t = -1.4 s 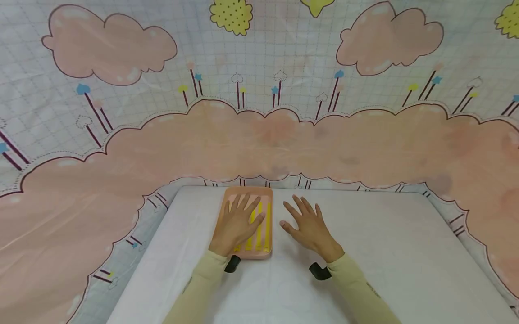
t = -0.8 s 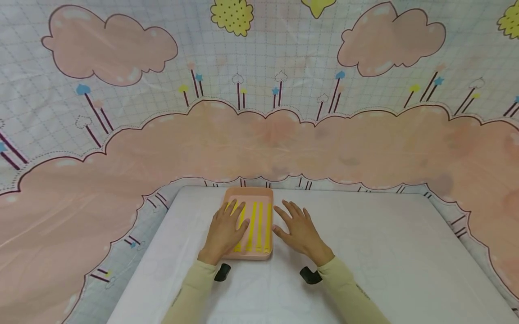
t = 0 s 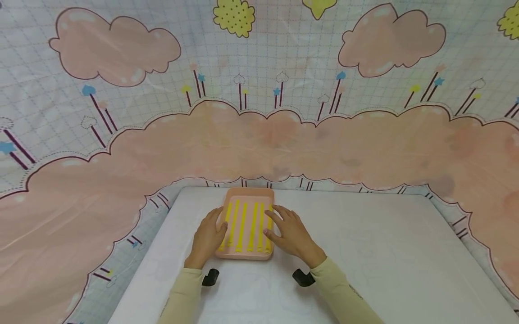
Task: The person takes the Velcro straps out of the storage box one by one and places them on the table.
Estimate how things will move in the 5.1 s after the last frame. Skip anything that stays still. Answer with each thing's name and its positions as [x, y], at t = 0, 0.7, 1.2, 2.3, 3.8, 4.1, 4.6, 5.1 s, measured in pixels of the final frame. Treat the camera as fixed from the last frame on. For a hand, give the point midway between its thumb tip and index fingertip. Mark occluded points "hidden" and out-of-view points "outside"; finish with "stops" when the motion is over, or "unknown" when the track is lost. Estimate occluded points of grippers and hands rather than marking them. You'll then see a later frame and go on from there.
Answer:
left hand: [220, 214] [214, 223] [212, 225] [212, 229] stops
right hand: [259, 221] [249, 223] [240, 223] [222, 223] [218, 227] stops

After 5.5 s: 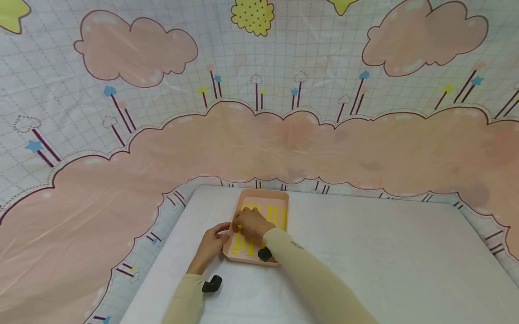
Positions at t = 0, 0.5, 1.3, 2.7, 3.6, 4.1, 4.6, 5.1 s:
yellow Velcro strap: [238, 229] [239, 229] [240, 224] [251, 214] [274, 217] [286, 219] [298, 221] [300, 225]
right hand: [233, 232] [234, 232] [232, 224] [242, 212] [269, 206] [282, 209] [293, 211] [295, 215]

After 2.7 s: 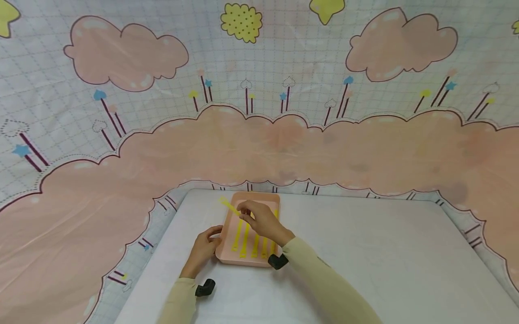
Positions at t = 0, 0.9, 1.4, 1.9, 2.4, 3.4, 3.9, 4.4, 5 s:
yellow Velcro strap: [242, 215] [265, 218] [277, 219] [288, 221] [290, 225] [289, 227] stops
right hand: [233, 213] [260, 207] [273, 210] [284, 212] [286, 216] stops

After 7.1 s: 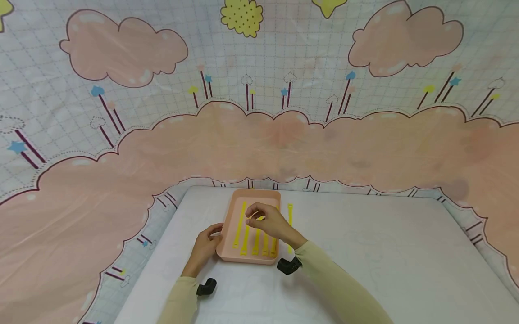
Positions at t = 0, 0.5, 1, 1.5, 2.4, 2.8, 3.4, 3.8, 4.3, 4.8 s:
yellow Velcro strap: [240, 225] [240, 225] [240, 225] [240, 225] [240, 225] [239, 227] [237, 222] [239, 221] [244, 217] [251, 217]
right hand: [241, 220] [232, 216] [229, 217] [229, 223] [231, 226] [229, 228] [229, 223] [230, 219] [237, 218] [244, 218]

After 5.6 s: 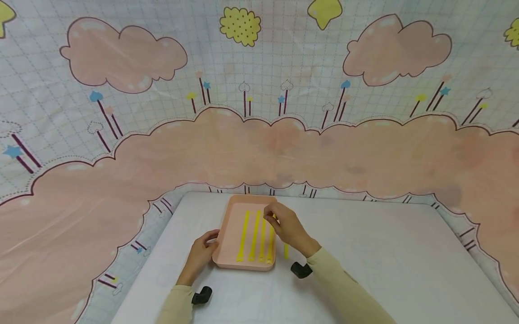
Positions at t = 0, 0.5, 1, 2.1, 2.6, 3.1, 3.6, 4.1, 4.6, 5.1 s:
yellow Velcro strap: [268, 217] [277, 217] [286, 223] [300, 232] [297, 230] [297, 230] [296, 231] [296, 232] stops
right hand: [259, 217] [269, 213] [281, 214] [296, 221] stops

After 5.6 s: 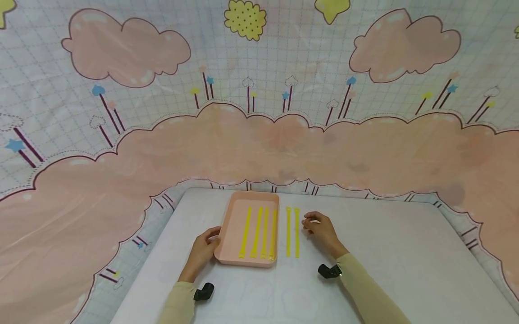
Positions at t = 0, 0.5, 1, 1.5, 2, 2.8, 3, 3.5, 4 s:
right hand: [298, 219] [296, 218] [287, 216] [277, 216] [264, 219] [244, 224] [241, 224] [237, 229] [237, 234]

